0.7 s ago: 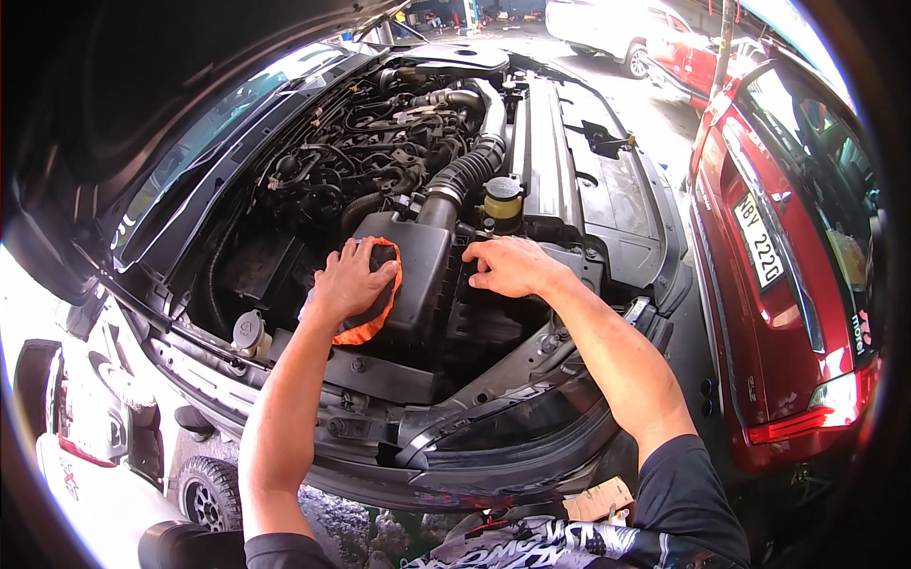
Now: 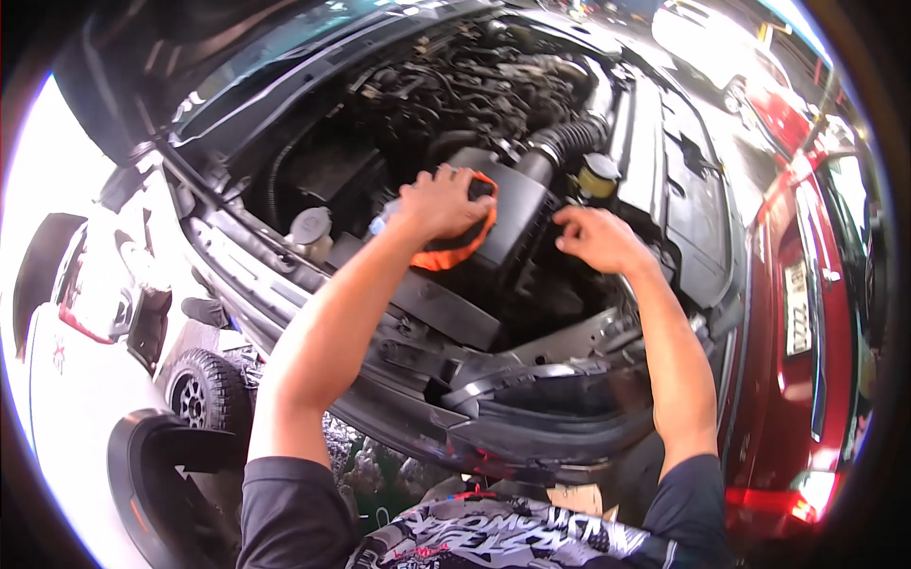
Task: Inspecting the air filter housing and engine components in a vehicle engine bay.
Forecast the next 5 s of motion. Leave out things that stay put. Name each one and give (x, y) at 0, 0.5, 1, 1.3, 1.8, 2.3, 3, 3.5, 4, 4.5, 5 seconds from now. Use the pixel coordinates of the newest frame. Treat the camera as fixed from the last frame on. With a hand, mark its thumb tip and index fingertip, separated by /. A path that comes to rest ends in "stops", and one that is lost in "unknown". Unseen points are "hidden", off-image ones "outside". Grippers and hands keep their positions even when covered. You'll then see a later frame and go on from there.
black cloth with orange trim: (458, 228) (412, 225) (393, 211) (430, 236) (474, 216) (482, 207) (485, 206) (479, 209) (479, 208) (444, 210) (440, 222)
left hand: (476, 201)/(457, 179) (449, 198)/(438, 174) (429, 183)/(423, 164) (478, 205)/(467, 187) (494, 195)/(469, 173) (495, 193)/(472, 166) (492, 190)/(468, 165) (488, 194)/(467, 168) (487, 195)/(471, 172) (449, 183)/(440, 181) (442, 188)/(416, 185)
right hand: (551, 243)/(550, 220) (525, 242)/(525, 218) (520, 235)/(515, 218) (537, 245)/(535, 220) (566, 234)/(554, 211) (574, 228)/(561, 206) (574, 229)/(561, 207) (572, 230)/(559, 208) (572, 232)/(559, 210) (554, 236)/(542, 213) (535, 238)/(524, 215)

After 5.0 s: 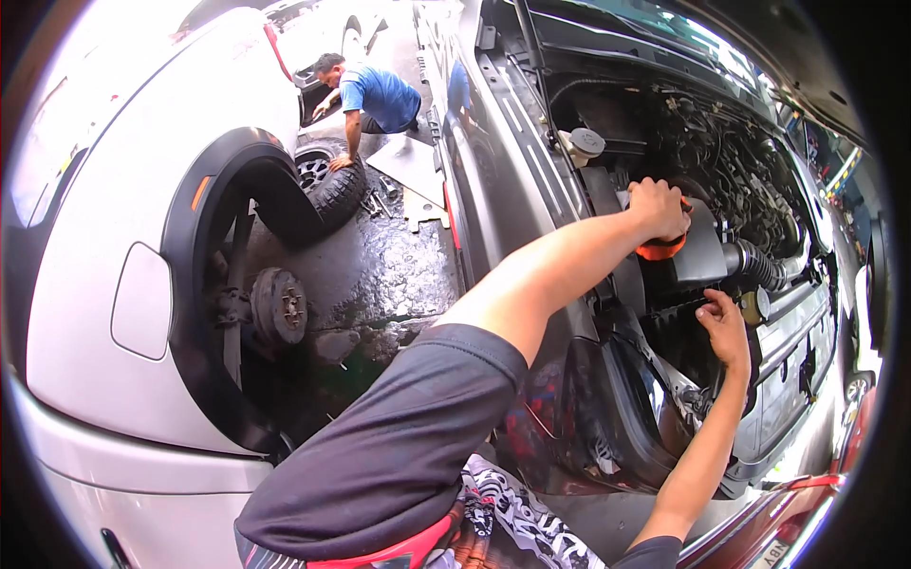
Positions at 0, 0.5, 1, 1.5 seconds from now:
black cloth with orange trim: (662, 239) (661, 241) (649, 229) (400, 75)
left hand: (685, 222)/(670, 202) (680, 228)/(665, 202) (667, 196)/(659, 184) (376, 49)/(387, 51)
right hand: (699, 313)/(705, 293) (686, 313)/(695, 293) (680, 312)/(690, 292) (686, 323)/(696, 304)

